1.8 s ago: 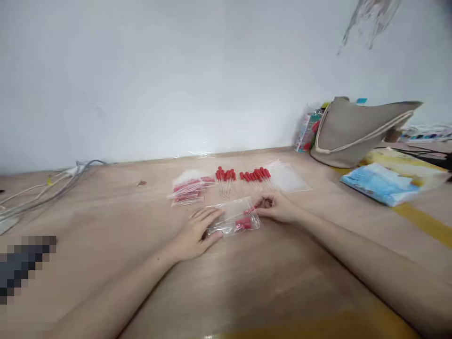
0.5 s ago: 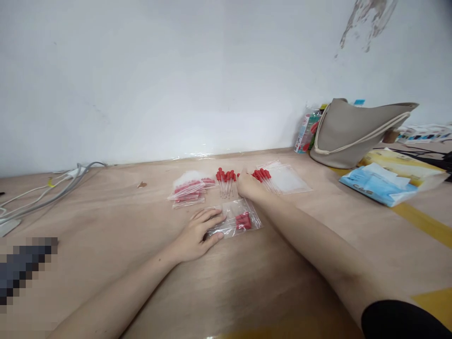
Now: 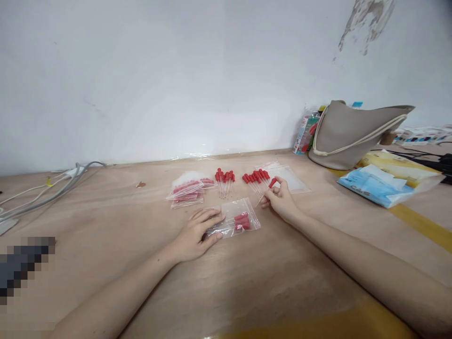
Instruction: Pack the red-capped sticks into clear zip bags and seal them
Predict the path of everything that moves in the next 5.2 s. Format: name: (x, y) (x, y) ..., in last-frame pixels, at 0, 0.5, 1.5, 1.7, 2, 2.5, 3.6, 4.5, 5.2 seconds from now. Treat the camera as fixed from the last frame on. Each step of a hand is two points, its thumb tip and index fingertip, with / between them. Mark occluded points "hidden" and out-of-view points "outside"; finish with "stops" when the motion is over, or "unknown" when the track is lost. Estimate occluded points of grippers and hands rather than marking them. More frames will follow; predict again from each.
red-capped clear stick: (266, 193) (246, 204) (232, 212) (229, 214) (228, 216) (227, 216) hidden hidden hidden
red-capped clear stick: hidden hidden hidden hidden hidden hidden (250, 198) (247, 201) (233, 210)
left hand: (220, 234)/(227, 218) (218, 234)/(219, 205) (219, 233)/(219, 205) (219, 233)/(221, 208) (220, 233)/(222, 211) (219, 234)/(224, 216) (220, 234)/(224, 215) (219, 233)/(221, 211) (220, 233)/(222, 210)
right hand: (263, 190)/(273, 176) (252, 200)/(258, 196) (241, 212)/(240, 209) (241, 213)/(243, 210) (248, 199)/(247, 199) (237, 188)/(238, 179) (255, 191)/(262, 188) (253, 193)/(255, 189) (241, 204)/(241, 202)

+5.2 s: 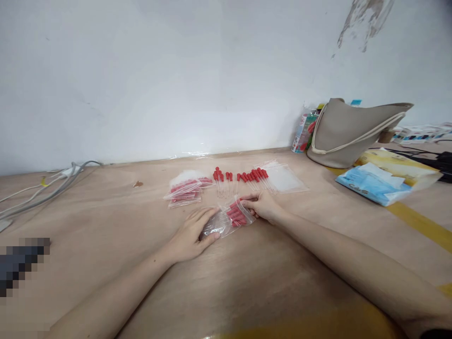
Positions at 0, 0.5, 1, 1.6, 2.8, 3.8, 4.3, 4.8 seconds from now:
clear zip bag: (228, 218) (229, 219) (228, 219) (211, 235) (161, 195) (152, 197) stops
clear zip bag: hidden hidden hidden hidden (282, 176) (225, 232) (220, 229) (222, 229)
left hand: (218, 233)/(221, 210) (218, 233)/(220, 210) (217, 233)/(221, 213) (205, 237)/(220, 232) (156, 204)/(163, 193) (219, 237)/(225, 218) (223, 244)/(231, 225) (224, 243)/(230, 224)
right hand: (239, 203)/(239, 201) (243, 205)/(236, 208) (237, 202)/(236, 213) (238, 225)/(232, 224) (277, 182)/(282, 181) (246, 197)/(246, 200) (247, 181)/(249, 180) (248, 184)/(249, 175)

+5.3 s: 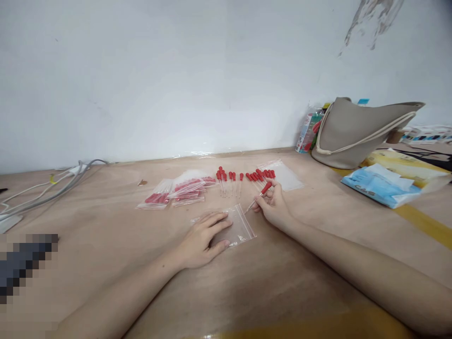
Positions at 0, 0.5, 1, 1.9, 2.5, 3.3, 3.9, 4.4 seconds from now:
clear zip bag: (227, 228) (227, 227) (227, 226) (233, 228) stops
red-capped clear stick: (258, 198) (254, 200) (238, 219) (234, 234) stops
red-capped clear stick: hidden hidden hidden hidden hidden (265, 199) (249, 219) (242, 226)
left hand: (228, 242)/(234, 223) (228, 242)/(234, 219) (226, 240)/(229, 211) (224, 246)/(229, 220) (224, 244)/(218, 237) (224, 245)/(217, 239) (225, 246)/(229, 220) (225, 245)/(229, 220)
right hand: (255, 195)/(265, 181) (254, 193)/(260, 188) (250, 217)/(246, 214) (253, 232)/(248, 229) (250, 183)/(250, 179) (264, 196)/(269, 180) (257, 224)/(254, 220) (256, 227)/(253, 225)

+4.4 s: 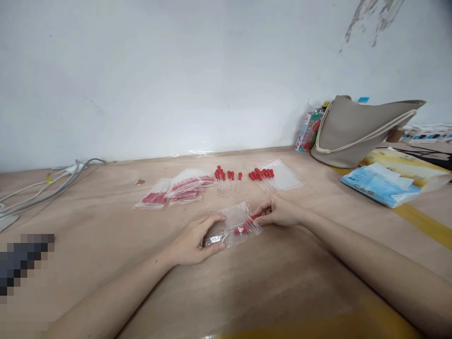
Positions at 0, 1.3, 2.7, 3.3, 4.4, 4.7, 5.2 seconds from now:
red-capped clear stick: (240, 226) (232, 231) hidden hidden hidden hidden hidden
red-capped clear stick: hidden (251, 182) (234, 224) (230, 224) hidden hidden hidden
red-capped clear stick: hidden hidden hidden hidden (248, 205) (247, 208) (240, 213)
left hand: (223, 245)/(227, 220) (223, 246)/(216, 238) (222, 245)/(228, 217) (222, 244)/(218, 233) (222, 244)/(226, 218) stops
right hand: (254, 226)/(251, 225) (251, 181)/(251, 183) (243, 219)/(244, 216) (257, 179)/(263, 178) (253, 193)/(257, 190) (254, 197)/(258, 194) (244, 209)/(249, 207)

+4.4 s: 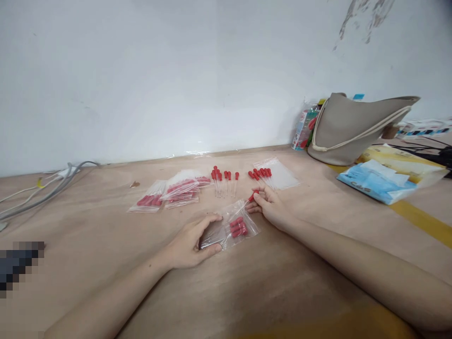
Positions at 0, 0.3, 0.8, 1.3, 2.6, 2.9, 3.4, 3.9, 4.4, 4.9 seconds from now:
red-capped clear stick: (245, 205) (244, 208) (237, 214) (228, 222) hidden hidden hidden hidden hidden hidden
red-capped clear stick: hidden hidden hidden hidden hidden (251, 177) (259, 193) (250, 199) (239, 212) (230, 220)
right hand: (250, 193)/(255, 190) (251, 197)/(255, 194) (241, 210)/(246, 207) (239, 211)/(241, 210) (254, 179)/(256, 174) (250, 174)/(252, 173) (259, 185)/(267, 178) (258, 190)/(261, 187) (245, 211)/(248, 207) (238, 213)/(239, 216)

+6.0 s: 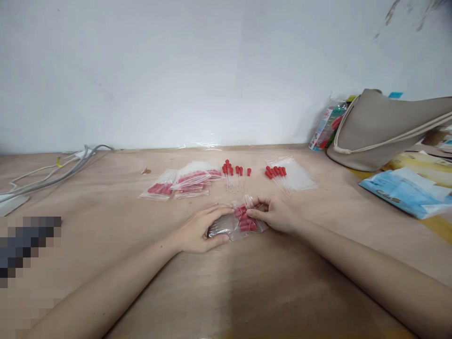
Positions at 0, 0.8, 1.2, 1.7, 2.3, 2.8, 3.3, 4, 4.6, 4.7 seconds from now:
clear zip bag: (236, 220) (174, 223) (168, 179) (167, 180) stops
clear zip bag: hidden (295, 173) (289, 172) (292, 170) (225, 214) (229, 219) stops
red-capped clear stick: hidden hidden hidden hidden (289, 181) (289, 180) (286, 182) (278, 180) (263, 196) (263, 196)
left hand: (228, 239)/(237, 212) (167, 224)/(170, 233) (162, 175)/(164, 183) (194, 192)/(200, 188) (215, 200)/(209, 190) (215, 236)/(231, 224) (226, 235)/(233, 214) stops
right hand: (246, 212)/(249, 212) (250, 205)/(249, 196) (294, 176)/(299, 172) (303, 167)/(307, 168) (235, 208)/(235, 215) (290, 173)/(303, 170) (288, 180)/(292, 175) (275, 174)/(278, 165) (264, 185)/(271, 177) (264, 185)/(272, 177)

